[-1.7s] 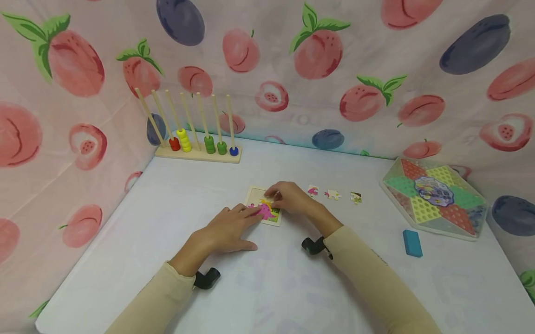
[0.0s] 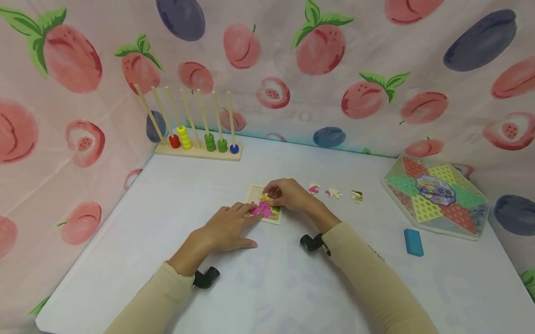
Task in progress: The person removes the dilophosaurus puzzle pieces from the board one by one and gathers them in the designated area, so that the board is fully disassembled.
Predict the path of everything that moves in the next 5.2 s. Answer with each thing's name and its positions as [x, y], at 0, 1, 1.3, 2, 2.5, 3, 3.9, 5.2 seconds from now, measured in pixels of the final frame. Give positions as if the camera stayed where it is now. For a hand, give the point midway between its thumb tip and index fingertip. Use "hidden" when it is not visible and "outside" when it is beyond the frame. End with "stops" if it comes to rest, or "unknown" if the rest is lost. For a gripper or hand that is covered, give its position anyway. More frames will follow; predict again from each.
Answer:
pink and yellow puzzle piece: [266, 202] [278, 190] [304, 185] [332, 209] [334, 212] [333, 210] hidden [334, 210]
right hand: [267, 199] [279, 184] [306, 181] [334, 205] [337, 207] [337, 208] [320, 199] [274, 204]

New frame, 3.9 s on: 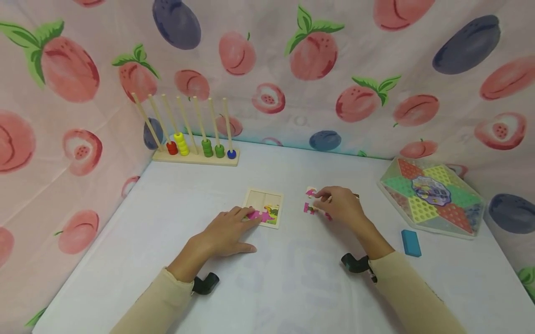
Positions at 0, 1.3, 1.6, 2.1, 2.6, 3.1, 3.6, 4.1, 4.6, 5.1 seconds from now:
yellow and green puzzle piece: [273, 210] [272, 209] [272, 209] [272, 206] [274, 207] [278, 200] [316, 178] [344, 189] [356, 212] [356, 217]
right hand: [317, 201] [272, 208] [272, 209] [272, 208] [272, 212] [273, 206] [313, 179] [348, 190] [362, 210] [362, 218]

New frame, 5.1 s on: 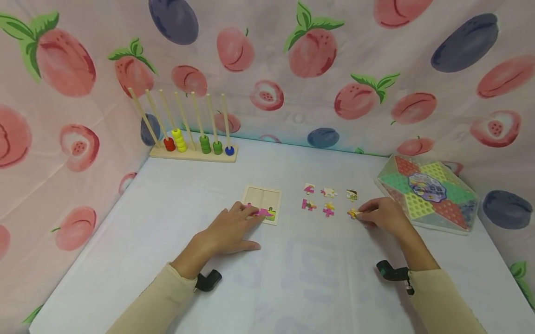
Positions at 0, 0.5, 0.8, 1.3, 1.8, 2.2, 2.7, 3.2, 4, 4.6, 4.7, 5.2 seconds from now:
left hand: [264, 232] [264, 231] [265, 231] [265, 231] [263, 232] [257, 232] [255, 233] [250, 233] stops
right hand: [359, 215] [358, 215] [357, 217] [357, 216] [344, 198] [293, 195] [259, 206] [251, 208] stops

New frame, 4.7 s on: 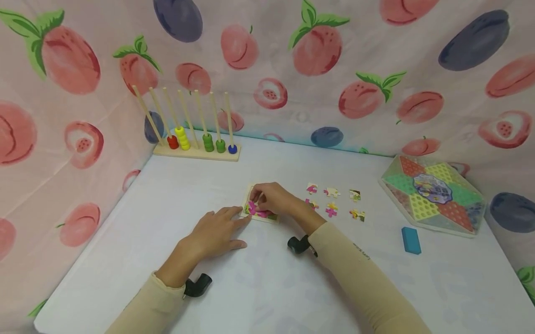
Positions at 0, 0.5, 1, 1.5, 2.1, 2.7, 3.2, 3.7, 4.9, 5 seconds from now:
pink and green corner puzzle piece: [252, 208] [253, 207] [255, 200] [268, 194] [308, 209] [308, 228] stops
right hand: [255, 205] [254, 206] [256, 198] [269, 189] [309, 208] [310, 225] [309, 227] [309, 227] [292, 209] [284, 206]

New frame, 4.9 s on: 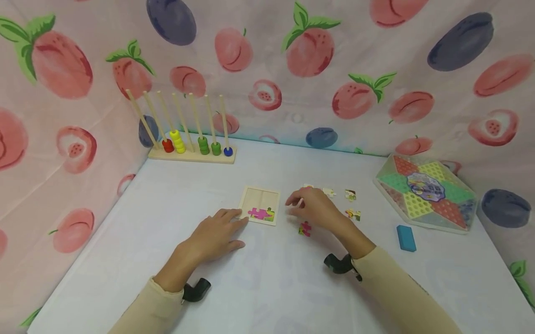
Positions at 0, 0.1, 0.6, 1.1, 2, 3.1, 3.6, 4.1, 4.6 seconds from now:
pink edge puzzle piece: [257, 213] [257, 213] [257, 213] [257, 213] [257, 212] [258, 209] [268, 202] [309, 194] [325, 218]
right hand: [288, 210] [280, 207] [261, 206] [258, 211] [258, 212] [259, 211] [272, 201] [312, 197] [331, 219]

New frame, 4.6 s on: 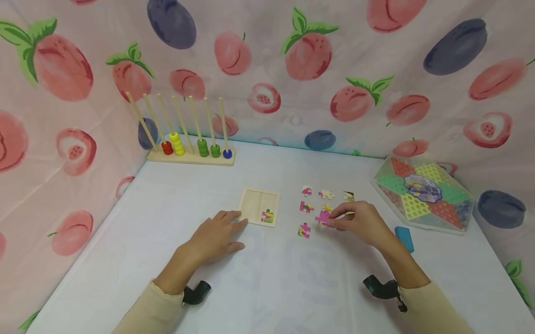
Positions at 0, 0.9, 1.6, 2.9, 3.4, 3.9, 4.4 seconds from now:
pink edge puzzle piece: [324, 219] [326, 237] [326, 236] [325, 237] [325, 237] hidden hidden
right hand: [330, 221] [330, 236] [330, 237] [301, 207] [270, 209] [263, 215] [265, 218]

